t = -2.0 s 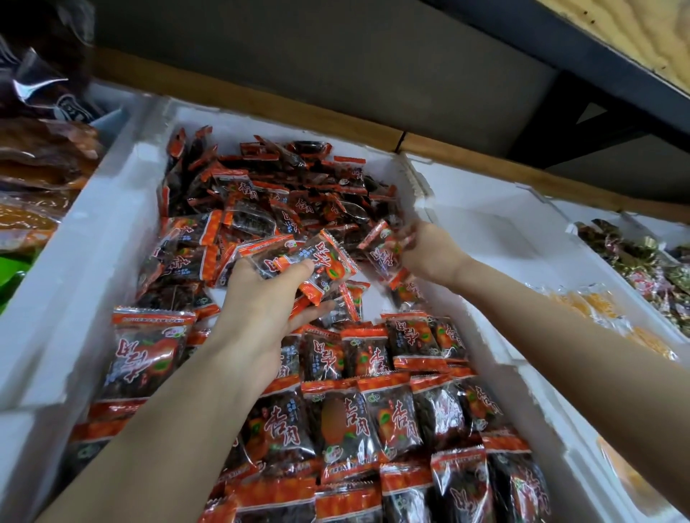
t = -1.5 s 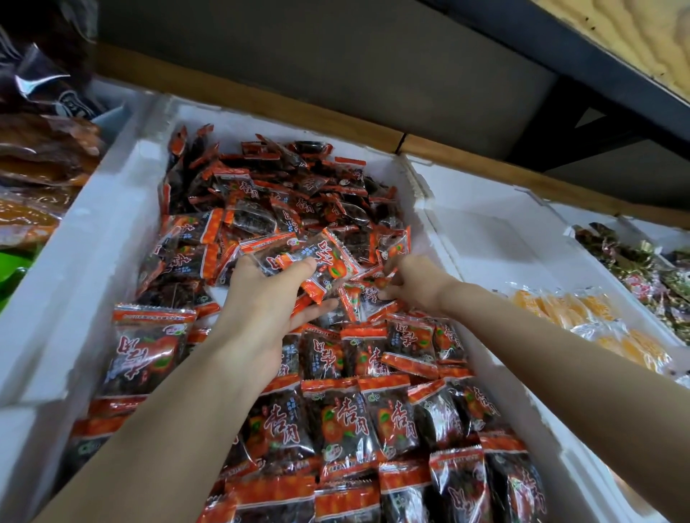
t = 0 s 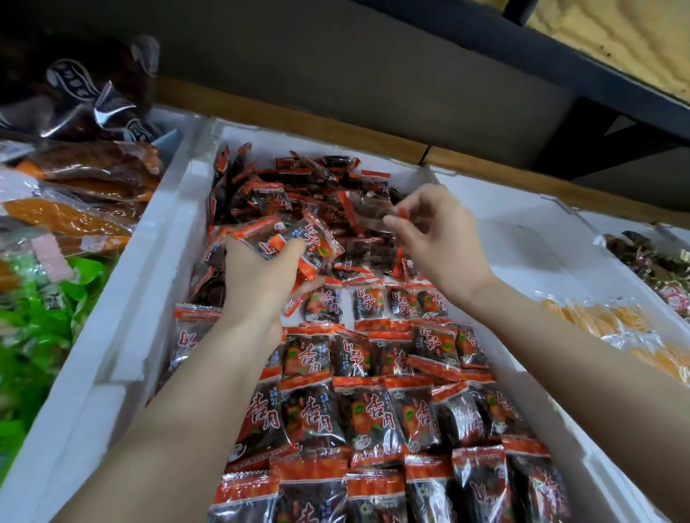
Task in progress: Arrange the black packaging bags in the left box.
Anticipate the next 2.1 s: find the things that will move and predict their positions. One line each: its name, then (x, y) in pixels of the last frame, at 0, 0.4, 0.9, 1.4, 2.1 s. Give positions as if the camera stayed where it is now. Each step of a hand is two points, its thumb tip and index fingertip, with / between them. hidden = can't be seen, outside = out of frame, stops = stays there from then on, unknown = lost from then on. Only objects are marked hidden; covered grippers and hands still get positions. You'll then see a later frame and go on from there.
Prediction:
bunch of black and orange snack packets: (289, 244) (286, 251) (175, 192) (165, 201) (202, 240)
black and orange snack packet: (370, 213) (304, 226) (182, 180) (175, 191) hidden
left hand: (301, 240)/(293, 223) (297, 196)/(323, 212) (195, 181)/(188, 187) (184, 185)/(172, 186) (224, 207)/(240, 213)
right hand: (382, 216)/(396, 220) (314, 261)/(329, 245) (268, 275)/(261, 242) (255, 235)/(249, 229) (240, 255)/(239, 253)

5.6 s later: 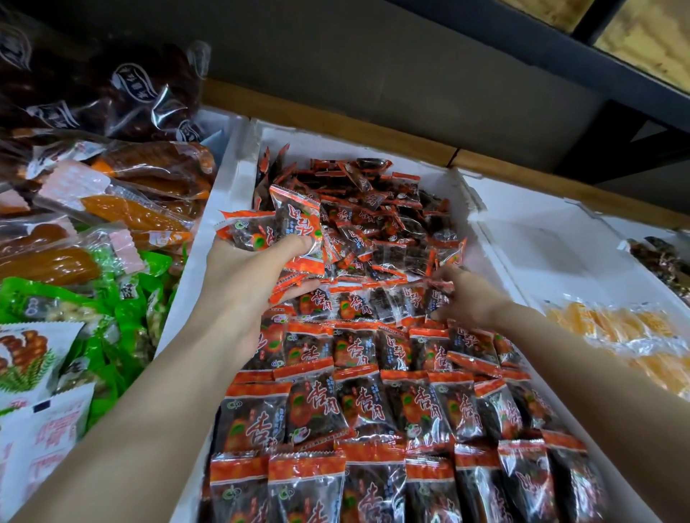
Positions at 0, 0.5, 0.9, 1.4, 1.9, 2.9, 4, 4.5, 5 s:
bunch of black and orange snack packets: hidden hidden (284, 233) (297, 236) (310, 243) (242, 209) (244, 208) (258, 216) (271, 224)
black and orange snack packet: (438, 299) (437, 298) (439, 299) (442, 302) (457, 306) (451, 298) stops
right hand: (430, 315)/(431, 274) (425, 300)/(420, 271) (380, 300)/(397, 283) (434, 350)/(433, 301) (432, 318)/(432, 259) (324, 244)/(327, 239) (291, 238)/(292, 241) (339, 304)/(344, 298) (342, 277)/(344, 253)

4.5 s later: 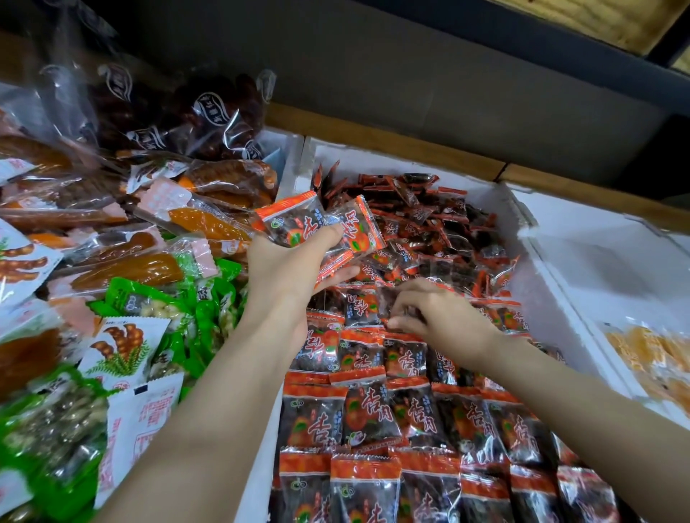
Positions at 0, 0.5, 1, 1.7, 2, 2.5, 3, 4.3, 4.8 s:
bunch of black and orange snack packets: (321, 229) (332, 236) (342, 269) (354, 275) (362, 278) (373, 317) (399, 299) hidden hidden
black and orange snack packet: hidden hidden (433, 265) (436, 312) (443, 315) (443, 315) (443, 315) hidden hidden
black and orange snack packet: hidden hidden hidden hidden hidden (412, 303) (472, 308) hidden hidden
black and orange snack packet: hidden hidden hidden hidden hidden hidden hidden (517, 287) (499, 301)
right hand: (388, 315)/(393, 309) (392, 289)/(393, 265) (441, 254)/(439, 256) (423, 298)/(425, 286) (413, 268)/(410, 247) (413, 311)/(419, 297) (473, 313)/(484, 310) (548, 279)/(550, 283) (505, 306)/(502, 275)

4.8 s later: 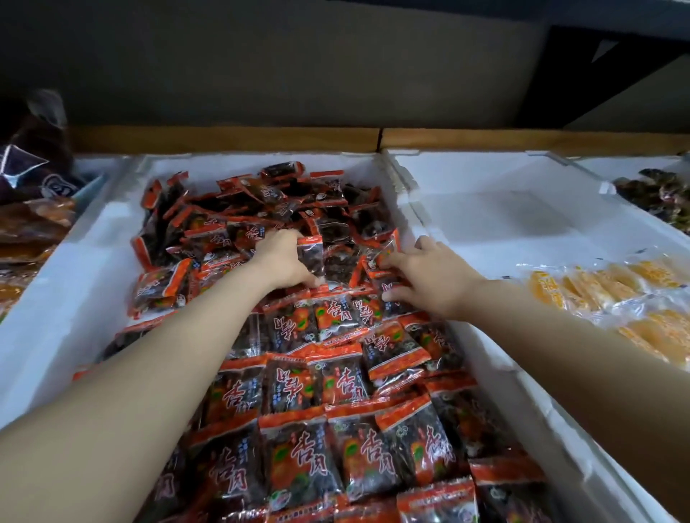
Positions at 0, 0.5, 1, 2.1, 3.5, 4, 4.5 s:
black and orange snack packet: (388, 283) (400, 290) (402, 296) (400, 295) (400, 295) (400, 295) hidden
black and orange snack packet: (308, 259) (371, 288) (375, 296) (371, 301) (371, 301) (371, 301) hidden
bunch of black and orange snack packets: hidden hidden hidden hidden (230, 263) (203, 261) (167, 230)
black and orange snack packet: hidden hidden hidden hidden (336, 265) (251, 206) (169, 219)
left hand: (322, 276)/(300, 234) (373, 290)/(376, 255) (378, 314)/(382, 265) (371, 264)/(364, 251) (237, 233)/(233, 223) (159, 230)/(180, 218) (162, 203)/(167, 206)
right hand: (380, 289)/(377, 254) (388, 298)/(381, 262) (398, 287)/(379, 271) (401, 238)/(383, 225) (337, 269)/(343, 256) (255, 201)/(260, 183) (186, 225)/(192, 225)

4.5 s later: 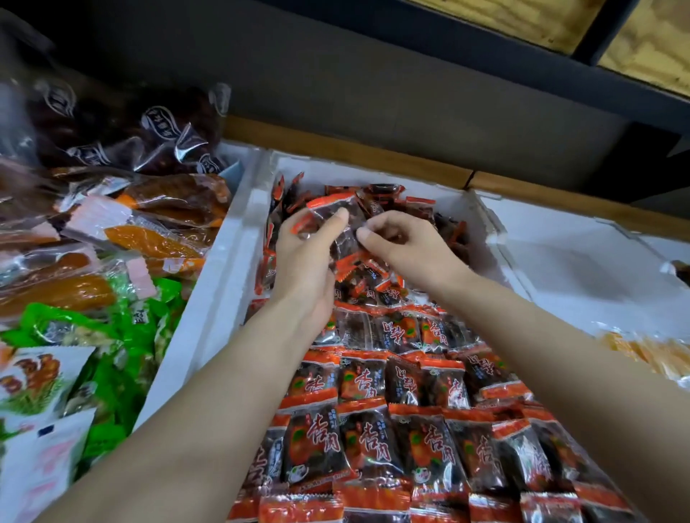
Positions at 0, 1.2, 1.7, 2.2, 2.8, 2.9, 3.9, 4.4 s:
bunch of black and orange snack packets: (332, 229) (326, 259) (359, 268) (385, 275) (335, 332) (319, 353) (115, 486) outside
black and orange snack packet: hidden (392, 222) (386, 248) (415, 266) (417, 342) (402, 363) hidden hidden
left hand: (345, 209)/(329, 208) (331, 226)/(313, 236) (369, 219)/(378, 228) (390, 275)/(413, 262) (389, 365)/(329, 299) (388, 410)/(328, 325) (193, 500)/(126, 441) outside/(179, 480)
right hand: (357, 229)/(357, 230) (396, 237)/(396, 200) (379, 263)/(380, 225) (402, 287)/(401, 242) (395, 376)/(427, 299) (363, 416)/(390, 334) outside/(267, 442) outside/(291, 486)

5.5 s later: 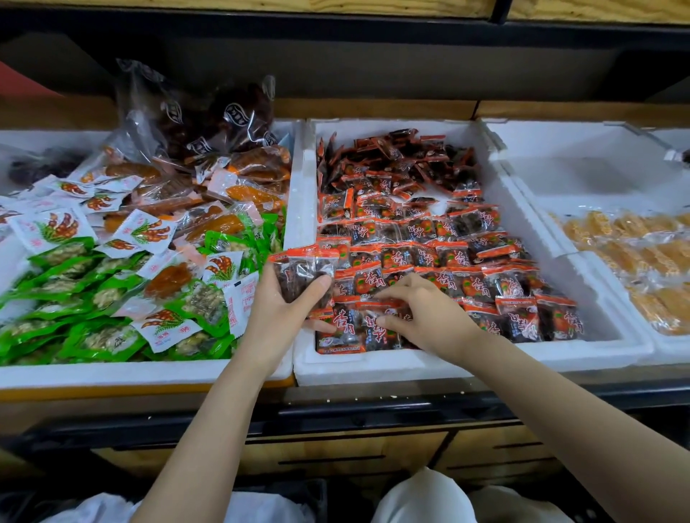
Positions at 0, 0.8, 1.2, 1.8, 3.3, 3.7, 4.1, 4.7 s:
bunch of black and orange snack packets: (305, 275) (362, 305) (383, 309) (374, 322) hidden hidden hidden hidden
black and orange snack packet: (379, 327) (418, 327) hidden hidden hidden hidden hidden hidden
black and orange snack packet: hidden (438, 276) (405, 308) (439, 343) hidden hidden hidden hidden
black and orange snack packet: hidden hidden hidden hidden (404, 336) (428, 325) (459, 355) (457, 362)
left hand: (327, 280)/(312, 261) (366, 282)/(366, 269) (406, 307)/(398, 281) (393, 309)/(385, 292) (402, 345)/(423, 321) (428, 327)/(423, 303) (448, 353)/(474, 337) (442, 336)/(462, 322)
right hand: (376, 315)/(373, 282) (431, 286)/(458, 277) (414, 351)/(418, 312) (436, 333)/(438, 331) (416, 333)/(400, 329) (442, 340)/(444, 314) (471, 348)/(431, 356) (450, 367)/(462, 355)

